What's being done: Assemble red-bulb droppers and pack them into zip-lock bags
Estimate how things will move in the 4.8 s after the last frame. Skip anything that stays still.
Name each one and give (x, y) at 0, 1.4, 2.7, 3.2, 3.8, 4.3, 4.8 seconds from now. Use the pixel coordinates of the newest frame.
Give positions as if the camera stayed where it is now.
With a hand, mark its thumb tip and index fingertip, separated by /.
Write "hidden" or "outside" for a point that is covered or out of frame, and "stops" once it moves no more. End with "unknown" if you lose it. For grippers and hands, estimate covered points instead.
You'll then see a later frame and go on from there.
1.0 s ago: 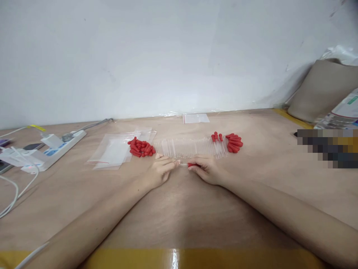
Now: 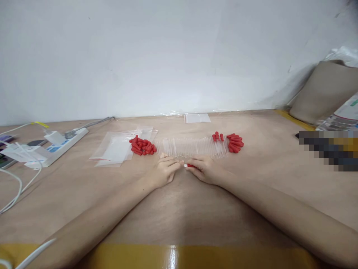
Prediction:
red rubber bulb: (191, 166) (220, 136) hidden hidden hidden hidden hidden
clear glass dropper tube: (185, 165) (222, 148) hidden hidden hidden hidden hidden
red rubber bulb: hidden hidden (233, 135) (211, 132) (198, 155) (196, 156) (197, 162)
clear glass dropper tube: hidden hidden hidden hidden (186, 153) (188, 157) (189, 161)
left hand: (176, 166)/(185, 166) (176, 158)/(178, 153) (175, 145)/(171, 147) (177, 139)/(172, 143) (181, 157)/(183, 152) (184, 158)/(184, 157) (184, 162)/(187, 161)
right hand: (189, 168)/(184, 167) (230, 128)/(232, 130) (236, 136)/(241, 137) (211, 133)/(209, 134) (198, 157)/(194, 155) (197, 158)/(190, 157) (197, 163)/(191, 164)

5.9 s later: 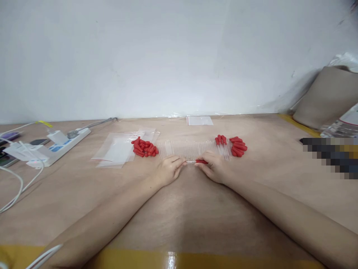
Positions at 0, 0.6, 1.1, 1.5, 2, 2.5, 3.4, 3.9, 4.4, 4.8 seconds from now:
red rubber bulb: (201, 161) (198, 165) (202, 164) (202, 165) (231, 121) (217, 135) (211, 141) stops
clear glass dropper tube: (190, 161) (189, 165) (191, 165) (191, 165) (217, 133) (218, 150) (215, 152) stops
red rubber bulb: hidden hidden hidden hidden hidden hidden (235, 139) (235, 139) (234, 135) (238, 124)
left hand: (185, 164)/(187, 163) (187, 166)/(189, 166) (186, 168)/(189, 165) (187, 167)/(190, 166) (178, 156)/(178, 143) (178, 156)/(177, 143) (171, 149)/(168, 149) (172, 143)/(164, 143) (170, 143)/(163, 142) (171, 140)/(165, 142)
right hand: (196, 164)/(197, 164) (195, 168)/(192, 167) (197, 169)/(194, 164) (196, 169)/(194, 165) (229, 114)/(225, 120) (211, 133)/(217, 140) (235, 136)/(235, 136) (233, 136)/(234, 138) (234, 134)/(236, 136) (240, 123)/(239, 125)

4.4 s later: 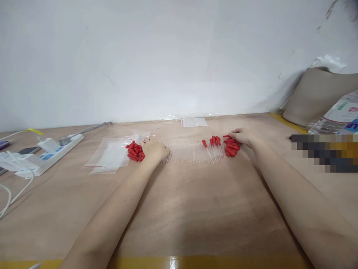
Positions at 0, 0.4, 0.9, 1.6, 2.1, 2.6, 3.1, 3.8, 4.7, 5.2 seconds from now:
red rubber bulb: (228, 136) (231, 125) (199, 154) (193, 161) (193, 164) (194, 165) (194, 162) (195, 164) (196, 163) (212, 129)
clear glass dropper tube: hidden hidden (180, 156) (185, 162) (185, 165) (186, 165) (184, 164) (185, 165) (185, 164) (212, 146)
left hand: (165, 146)/(158, 145) (166, 143)/(160, 145) (176, 159)/(178, 157) (180, 166)/(183, 163) (181, 167)/(183, 165) (181, 168)/(185, 165) (179, 165)/(181, 163) (182, 168)/(184, 168) (181, 168)/(183, 168) (178, 164)/(181, 161)
right hand: (228, 135)/(230, 137) (233, 124)/(232, 126) (196, 155)/(194, 150) (193, 164)/(188, 162) (192, 166)/(189, 167) (190, 168)/(190, 168) (192, 166)/(190, 164) (190, 168)/(192, 167) (193, 167)/(189, 161) (204, 129)/(210, 129)

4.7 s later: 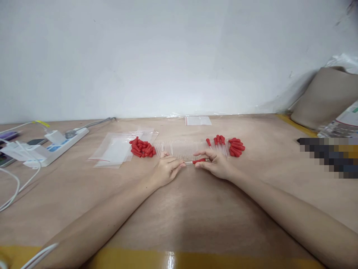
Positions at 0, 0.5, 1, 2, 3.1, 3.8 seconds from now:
red rubber bulb: (199, 161) (217, 128) (211, 140) stops
clear glass dropper tube: (188, 162) (215, 145) (215, 152) hidden hidden hidden
red rubber bulb: hidden hidden hidden (236, 134) (198, 158) (197, 162)
left hand: (184, 165)/(186, 165) (181, 162)/(184, 158) (171, 155)/(171, 155) (174, 144)/(167, 144) (175, 160)/(183, 156) (174, 163)/(188, 159)
right hand: (196, 165)/(193, 159) (209, 128)/(215, 128) (227, 129)/(229, 130) (235, 135)/(239, 136) (199, 161)/(195, 159) (195, 164)/(192, 164)

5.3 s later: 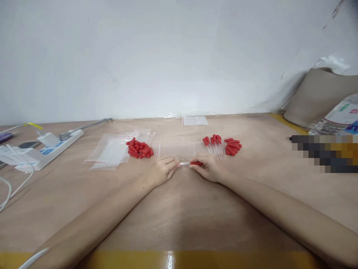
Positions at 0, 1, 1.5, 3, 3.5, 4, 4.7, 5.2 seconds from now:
red rubber bulb: (196, 163) (215, 128) hidden hidden hidden hidden hidden hidden
clear glass dropper tube: (184, 163) (215, 146) hidden hidden hidden hidden hidden hidden
red rubber bulb: hidden hidden hidden (194, 158) (191, 161) (190, 163) (192, 166) (194, 161)
clear glass dropper tube: hidden hidden hidden (181, 157) (183, 161) (184, 163) (184, 165) (184, 162)
left hand: (180, 166)/(180, 164) (175, 160)/(177, 155) (171, 157)/(169, 158) (173, 159)/(178, 156) (176, 163)/(181, 160) (176, 165)/(183, 162) (176, 167)/(186, 164) (179, 165)/(180, 162)
right hand: (191, 165)/(191, 167) (210, 129)/(212, 131) (229, 132)/(230, 134) (190, 161)/(191, 160) (188, 164)/(188, 162) (188, 165)/(184, 164) (189, 169)/(186, 169) (190, 163)/(187, 162)

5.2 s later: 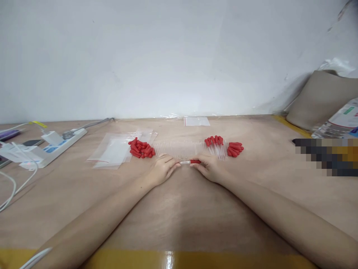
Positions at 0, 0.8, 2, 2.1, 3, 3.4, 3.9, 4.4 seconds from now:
red rubber bulb: (195, 161) (195, 163) (224, 128) (219, 131) (214, 136) (214, 136) (214, 136) hidden
clear glass dropper tube: (185, 162) (184, 164) (220, 144) (218, 147) (218, 149) hidden hidden hidden
red rubber bulb: hidden hidden hidden hidden hidden (236, 141) (237, 136) (212, 130)
left hand: (180, 165)/(182, 163) (179, 166)/(181, 166) (173, 157)/(173, 153) (173, 157)/(172, 153) (168, 146)/(161, 146) (171, 142)/(169, 141) (172, 151)/(171, 150) (174, 161)/(166, 165)
right hand: (191, 164)/(189, 163) (192, 168)/(188, 161) (219, 128)/(221, 128) (215, 132)/(217, 132) (235, 143)/(236, 143) (235, 141)/(235, 143) (236, 135)/(238, 137) (212, 132)/(210, 127)

